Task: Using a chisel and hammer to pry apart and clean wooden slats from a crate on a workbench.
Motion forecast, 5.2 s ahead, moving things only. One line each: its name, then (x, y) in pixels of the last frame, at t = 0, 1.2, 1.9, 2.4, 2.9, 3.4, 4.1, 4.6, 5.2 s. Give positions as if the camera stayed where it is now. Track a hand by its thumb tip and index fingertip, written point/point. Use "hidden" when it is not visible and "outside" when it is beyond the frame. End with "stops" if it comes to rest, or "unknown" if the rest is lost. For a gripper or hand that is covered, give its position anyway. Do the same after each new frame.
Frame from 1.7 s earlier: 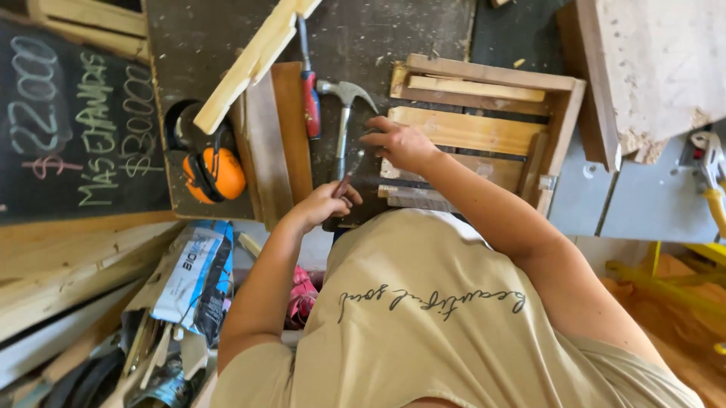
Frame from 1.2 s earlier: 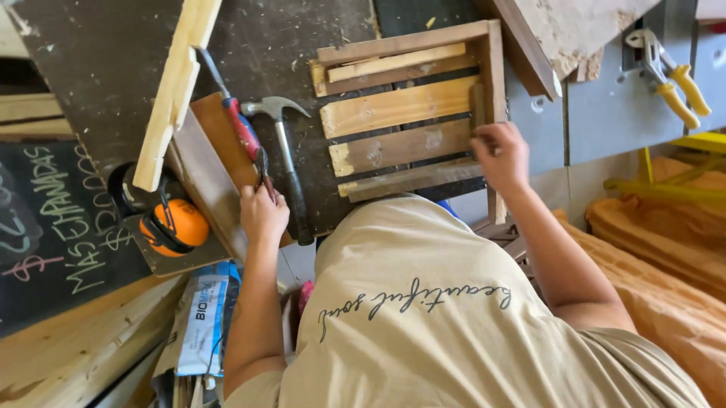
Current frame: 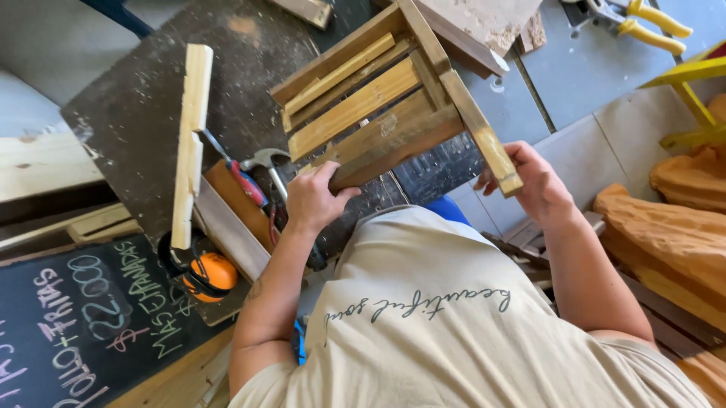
slatted wooden crate section: (380, 108) (379, 107) (386, 134) (377, 159) (381, 171) (375, 172) (296, 181) (255, 186) (257, 175)
red and blue handled chisel: (234, 167) (234, 167) (234, 167) (234, 167) (234, 166) (231, 219) (245, 259) (248, 251) (235, 241)
left hand: (359, 191)/(339, 170) (357, 207)/(357, 199) outside (251, 215)/(244, 220) (263, 179)/(244, 182) (253, 253)/(237, 238) (248, 295)/(252, 265) (252, 286)/(266, 259) (242, 275)/(260, 257)
right hand: (557, 192)/(491, 156) (450, 147)/(418, 85) (475, 138)/(428, 87) (408, 166)/(389, 130) (408, 181)/(398, 153) (394, 208)/(400, 164) (347, 297)/(326, 259) (287, 274)/(307, 257) (279, 251)/(309, 246)

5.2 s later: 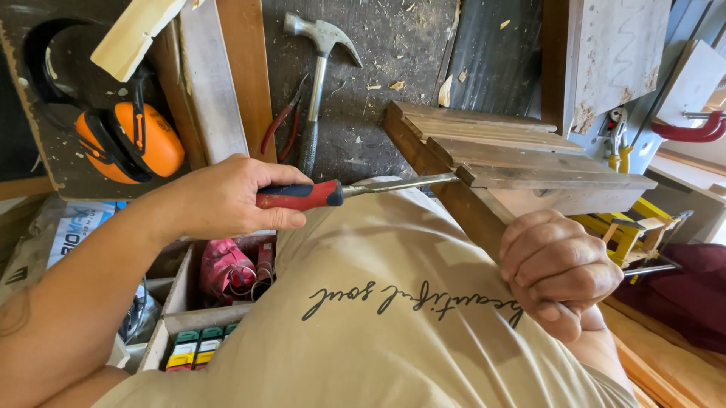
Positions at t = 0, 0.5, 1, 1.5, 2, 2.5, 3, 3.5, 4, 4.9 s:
slatted wooden crate section: (505, 164) (505, 160) (503, 167) (515, 166) (522, 170) (518, 160) (520, 161) (517, 168) (542, 175) (585, 153)
red and blue handled chisel: (349, 192) (355, 196) (360, 210) (366, 201) (374, 198) (387, 180) (383, 169) (385, 149) (375, 191) outside
left hand: (302, 224)/(313, 200) (312, 233)/(306, 194) (328, 249)/(305, 235) (323, 237)/(311, 210) (330, 237)/(319, 197) (332, 212)/(308, 185) (272, 177)/(277, 170) (269, 128)/(280, 132) (316, 213)/(290, 190) (563, 399)/(595, 398)
right hand: (546, 306)/(534, 294) (546, 296)/(531, 288) (531, 298)/(522, 288) (551, 287)/(538, 283) (557, 286)/(546, 280) (567, 177)/(559, 131) (512, 179)/(535, 164) (520, 188)/(534, 181) (533, 218)/(541, 176) (656, 142)/(601, 129)

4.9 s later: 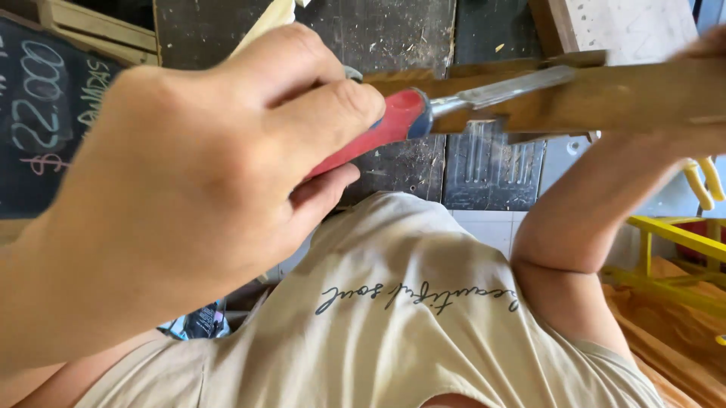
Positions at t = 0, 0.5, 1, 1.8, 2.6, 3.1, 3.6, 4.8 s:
slatted wooden crate section: (544, 100) (525, 94) (512, 68) (528, 81) (506, 115) (504, 107) (497, 110) (463, 135)
red and blue handled chisel: (437, 108) (363, 53) (424, 122) (331, 75) (309, 125) (345, 74) (366, 66) (539, 114)
left hand: (371, 147)/(375, 125) (356, 134)/(341, 107) (431, 184)/(396, 146) (332, 140)/(306, 103) (249, 177)/(250, 130) (263, 112)/(274, 60) (272, 87)/(299, 34) (504, 178)/(414, 131)
right hand: (606, 73)/(540, 69) outside outside (559, 89)/(563, 77) (548, 135)/(534, 120) (529, 146)/(565, 120) (525, 163)/(568, 139) (514, 194)/(539, 156)

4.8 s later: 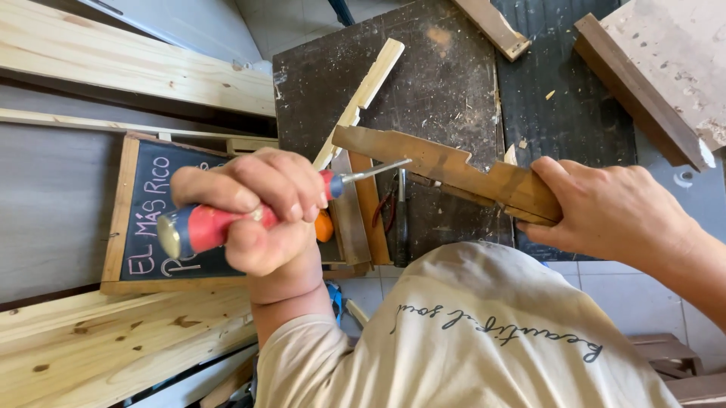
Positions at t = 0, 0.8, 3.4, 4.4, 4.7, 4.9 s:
slatted wooden crate section: (471, 179) (463, 185) (474, 197) (463, 213) (456, 190) (459, 193)
red and blue handled chisel: (318, 187) (330, 192) (314, 203) (265, 182) (258, 221) (255, 228)
left hand: (253, 221)/(251, 205) (294, 220)/(292, 207) (345, 187)/(320, 186) (294, 225)/(303, 194) (222, 231)/(232, 210) (225, 244)/(233, 217)
right hand: (531, 227)/(554, 187) (522, 229)/(554, 193) (506, 244)/(531, 198) (509, 255)/(533, 222) (513, 245)/(536, 210) (514, 243)/(545, 207)

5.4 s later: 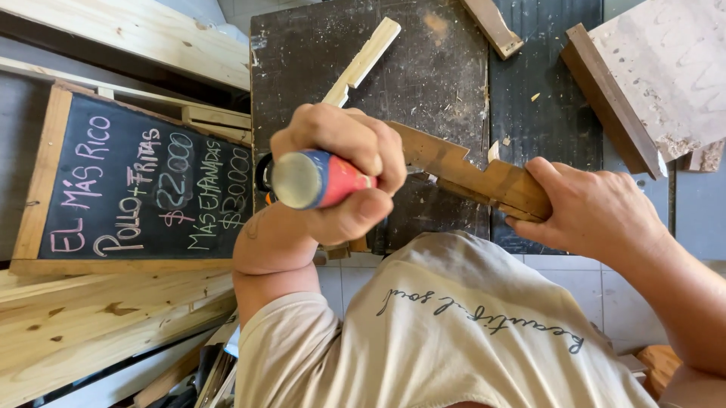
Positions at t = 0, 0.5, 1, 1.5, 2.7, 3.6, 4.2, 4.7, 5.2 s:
slatted wooden crate section: (465, 176) (523, 220) (428, 166) (446, 166) (471, 193) (470, 192) (458, 188) (455, 173) (467, 164)
red and blue handled chisel: (340, 179) (390, 168) (469, 97) (484, 98) (418, 100) (417, 105) (436, 109) (445, 128) (379, 175)
claw hammer: (384, 196) (384, 196) (384, 196) (380, 166) (57, 289) outside (313, 181) (350, 184) (368, 171)
left hand: (389, 199)/(367, 169) (448, 199)/(433, 166) (376, 165)/(364, 164) (383, 201)/(369, 194) (109, 342)/(65, 324) (129, 340)/(103, 328) (324, 196)/(323, 207) (361, 189)/(351, 193) (463, 227)/(416, 200)
right hand: (516, 224)/(548, 191) (461, 231)/(441, 143) (430, 138)/(445, 142) (429, 141)/(447, 153) (394, 150)/(416, 161) (392, 159)/(419, 160) (394, 154)/(412, 166) (394, 169)/(409, 179) (446, 185)/(458, 149)

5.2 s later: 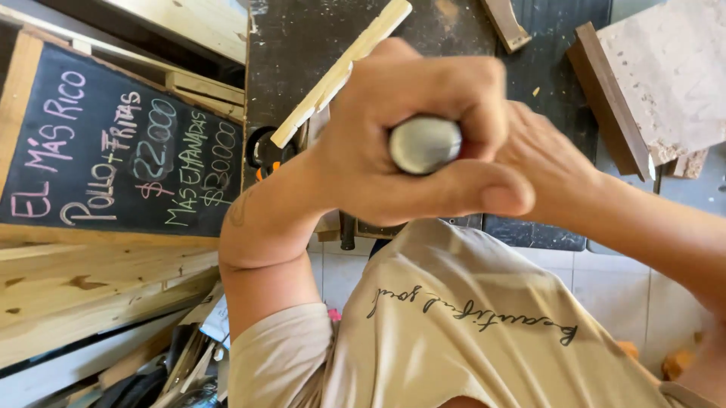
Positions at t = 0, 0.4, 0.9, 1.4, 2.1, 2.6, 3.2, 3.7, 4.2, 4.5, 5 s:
slatted wooden crate section: (472, 155) (477, 151) (476, 148) (477, 148) (482, 155) (470, 188) (478, 148) (490, 143) (471, 121) (491, 157) (490, 143)
red and blue handled chisel: (429, 144) (433, 146) (401, 205) (496, 59) (511, 24) (419, 101) (413, 133) (332, 116) (328, 137) (324, 137) (344, 142)
left hand: (523, 200)/(461, 174) (428, 278)/(389, 263) (372, 301)/(348, 317) (517, 79)/(466, 117) outside/(485, 46) (517, 89)/(445, 124) (498, 126)/(458, 143) (252, 61)/(257, 97) (257, 95)/(271, 117) (246, 123)/(262, 131) (276, 135)/(300, 135)
right hand: (453, 174)/(466, 139) (483, 195)/(510, 139) (489, 188)/(521, 143) (483, 189)/(518, 140) (485, 193)/(520, 139) (478, 217)/(500, 169) (486, 188)/(524, 148) (499, 171)/(532, 131) (491, 163)/(525, 109) (502, 175)/(541, 116) (512, 175)/(546, 127)

